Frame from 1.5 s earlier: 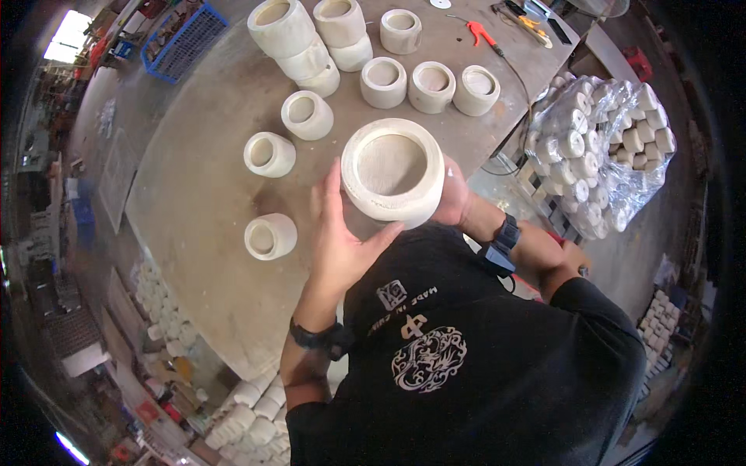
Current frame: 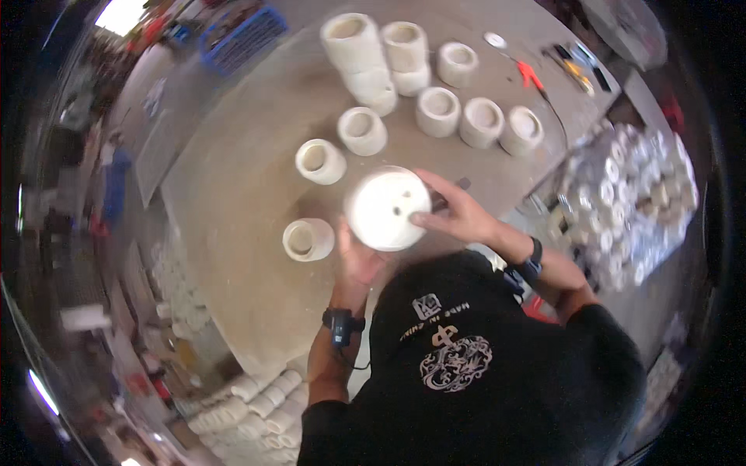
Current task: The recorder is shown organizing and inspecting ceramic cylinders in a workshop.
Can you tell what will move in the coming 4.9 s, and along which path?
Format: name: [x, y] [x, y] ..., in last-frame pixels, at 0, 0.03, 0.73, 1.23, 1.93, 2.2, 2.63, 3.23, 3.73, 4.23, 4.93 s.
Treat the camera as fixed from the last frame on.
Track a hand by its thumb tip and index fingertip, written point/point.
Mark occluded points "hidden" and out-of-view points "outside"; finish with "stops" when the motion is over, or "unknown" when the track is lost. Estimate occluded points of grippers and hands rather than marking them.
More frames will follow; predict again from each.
white ceramic cylinder: [388, 209] [385, 214] [364, 288] [331, 363] [292, 435] [262, 434] [232, 432] [236, 437] [276, 458] [292, 446] [259, 451]
left hand: [341, 213]/[382, 196] [344, 215]/[382, 198] [394, 292]/[350, 288] [361, 360]/[322, 354] [322, 424]/[304, 437] [367, 428]/[375, 430] [406, 398]/[413, 388] [395, 397]/[400, 391] [288, 462]/[305, 459] [295, 450]/[311, 446] [268, 449]/[280, 447]
right hand: [417, 227]/[414, 173] [418, 229]/[413, 177] [405, 278]/[348, 241] [365, 348]/[303, 331] [305, 419]/[278, 426] [275, 424]/[250, 426] [240, 426]/[216, 421] [246, 431]/[228, 433] [280, 451]/[271, 462] [246, 415]/[235, 416] [264, 443]/[260, 458]

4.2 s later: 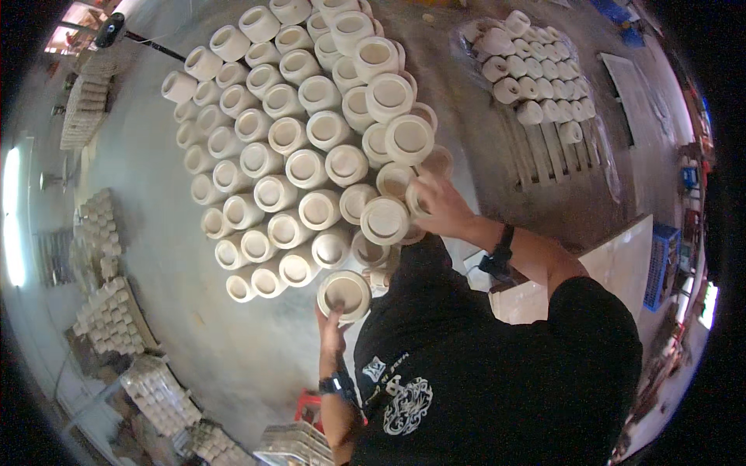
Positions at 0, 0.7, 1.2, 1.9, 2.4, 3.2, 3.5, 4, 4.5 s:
white ceramic cylinder: [344, 296] [351, 269] [357, 169] [370, 173] [358, 179] hidden hidden hidden hidden
white ceramic cylinder: [427, 196] [410, 135] [410, 135] [410, 135] [410, 135] hidden hidden hidden hidden
white ceramic cylinder: [546, 400] [546, 400] [546, 400] [546, 400] [546, 400] [546, 400] [546, 400] [546, 400] [546, 383]
left hand: [340, 305]/[324, 295] [349, 275]/[329, 257] [330, 316]/[338, 308] [370, 344]/[374, 343] [391, 351]/[393, 349] [420, 360]/[422, 353] [443, 361]/[444, 355] [501, 372]/[507, 366] [546, 361]/[549, 348]
right hand: [416, 221]/[410, 184] [379, 292]/[326, 261] [372, 185]/[344, 145] [372, 172]/[356, 145] [381, 298]/[372, 291] [355, 370]/[349, 366] [368, 397]/[364, 395] [379, 423]/[379, 423] [393, 431]/[392, 431]

